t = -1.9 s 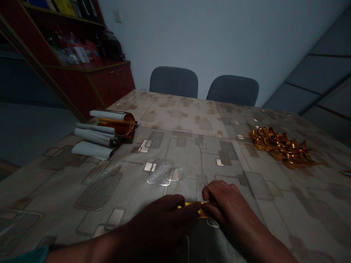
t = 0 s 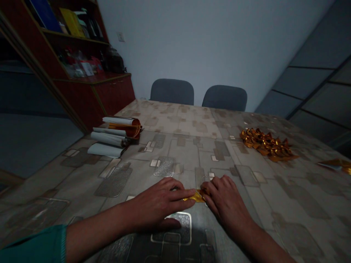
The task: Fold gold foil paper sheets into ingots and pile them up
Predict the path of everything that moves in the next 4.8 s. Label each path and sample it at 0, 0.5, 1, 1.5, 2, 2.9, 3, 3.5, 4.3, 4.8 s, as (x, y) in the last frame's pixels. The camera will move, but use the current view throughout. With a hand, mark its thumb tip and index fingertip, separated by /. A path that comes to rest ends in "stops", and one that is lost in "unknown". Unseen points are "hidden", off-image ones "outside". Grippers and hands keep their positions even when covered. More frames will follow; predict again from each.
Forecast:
folded gold foil paper: (196, 197) (194, 196) (191, 196) (185, 191) (183, 195) (188, 195) (189, 192) (190, 182) (192, 192) (190, 184)
left hand: (179, 224)/(199, 204) (190, 194)/(187, 188) (190, 204)/(194, 189) (186, 200)/(185, 191) (178, 195)/(178, 192) (187, 190)/(184, 198) (187, 186)/(183, 194) (185, 179)/(180, 188) (187, 194)/(187, 202) (186, 182)/(185, 180)
right hand: (203, 194)/(203, 193) (204, 191)/(204, 192) (205, 191)/(201, 196) (193, 192)/(195, 195) (191, 191)/(193, 195) (192, 191)/(195, 196) (195, 183)/(197, 188) (195, 181)/(194, 191) (193, 191)/(192, 195) (196, 177)/(196, 185)

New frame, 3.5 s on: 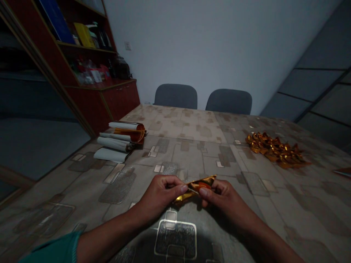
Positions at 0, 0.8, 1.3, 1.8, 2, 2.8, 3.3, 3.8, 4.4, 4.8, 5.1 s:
folded gold foil paper: (195, 189) (197, 201) (195, 191) (194, 188) (193, 189) (193, 180) (191, 181) (192, 198) (192, 194) (192, 191) (193, 190)
left hand: (190, 187)/(185, 196) (192, 202)/(192, 211) (190, 190)/(190, 187) (195, 196)/(195, 188) (194, 196)/(194, 198) (186, 178)/(182, 182) (185, 179)/(181, 183) (193, 194)/(187, 198) (190, 186)/(188, 193) (190, 184)/(188, 191) (183, 177)/(189, 174)
right hand: (200, 188)/(200, 200) (198, 200)/(197, 203) (201, 184)/(201, 192) (201, 182)/(201, 190) (199, 185)/(199, 192) (199, 188)/(191, 182) (201, 192)/(197, 188) (196, 199)/(198, 205) (195, 191)/(199, 201) (194, 190)/(195, 192) (198, 191)/(203, 193)

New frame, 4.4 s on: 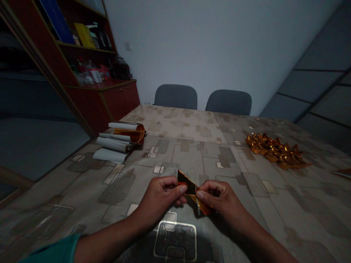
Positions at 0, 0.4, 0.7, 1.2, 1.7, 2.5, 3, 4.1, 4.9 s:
folded gold foil paper: (192, 194) (191, 191) (193, 191) (196, 216) (195, 225) (189, 190) (186, 190) (186, 187) (183, 190)
left hand: (190, 187)/(188, 193) (189, 184)/(187, 192) (183, 178)/(189, 175) (190, 207)/(199, 214) (190, 221)/(200, 228) (189, 187)/(186, 185) (192, 191)/(190, 191) (195, 194)/(194, 193) (195, 196)/(194, 195)
right hand: (195, 192)/(199, 202) (194, 191)/(195, 192) (198, 192)/(202, 194) (201, 213)/(203, 213) (200, 218)/(199, 218) (208, 182)/(205, 170) (194, 207)/(187, 205) (196, 192)/(198, 194) (188, 197)/(192, 202)

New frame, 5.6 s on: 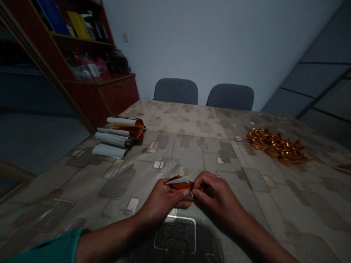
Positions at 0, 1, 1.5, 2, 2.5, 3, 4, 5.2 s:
folded gold foil paper: (184, 185) (185, 184) (186, 183) (186, 184) (186, 185) (188, 181) stops
left hand: (196, 191)/(194, 188) (194, 187)/(191, 186) (193, 186)/(184, 186) (191, 186)/(183, 186) (192, 187)/(182, 189) (192, 185)/(189, 186) (191, 186)/(182, 183) (189, 182)/(183, 178)
right hand: (194, 189)/(197, 196) (196, 188)/(198, 193) (191, 191)/(194, 192) (191, 193)/(196, 195) (190, 193)/(194, 195) (191, 193)/(195, 193) (194, 187)/(199, 187) (193, 202)/(196, 190)

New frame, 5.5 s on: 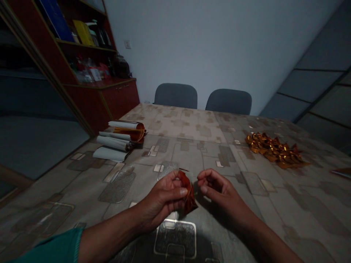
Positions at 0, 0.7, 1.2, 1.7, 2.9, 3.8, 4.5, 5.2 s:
left hand: (191, 192)/(186, 183) (196, 198)/(197, 195) (193, 191)/(191, 194) (192, 190)/(190, 192) (195, 197)/(194, 198) (195, 194)/(194, 196) (194, 196)/(195, 196) (196, 195)/(197, 195)
right hand: (200, 189)/(198, 180) (193, 191)/(198, 193) (192, 193)/(194, 186) (195, 205)/(190, 202) (195, 192)/(200, 200) (194, 192)/(198, 199) (195, 189)/(198, 197) (196, 193)/(197, 199)

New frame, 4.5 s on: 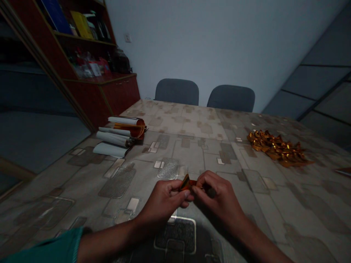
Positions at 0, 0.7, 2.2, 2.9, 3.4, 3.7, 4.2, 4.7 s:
left hand: (194, 193)/(196, 192) (196, 192)/(197, 192) (197, 191)/(196, 195) (197, 195)/(197, 199) (197, 194)/(196, 199) (197, 196)/(196, 201) (196, 190)/(197, 192) (197, 191)/(196, 195)
right hand: (195, 186)/(198, 194) (197, 190)/(197, 196) (198, 194)/(198, 195) (195, 194)/(198, 201) (195, 193)/(199, 203) (193, 192)/(198, 202) (193, 191)/(195, 193) (193, 191)/(194, 188)

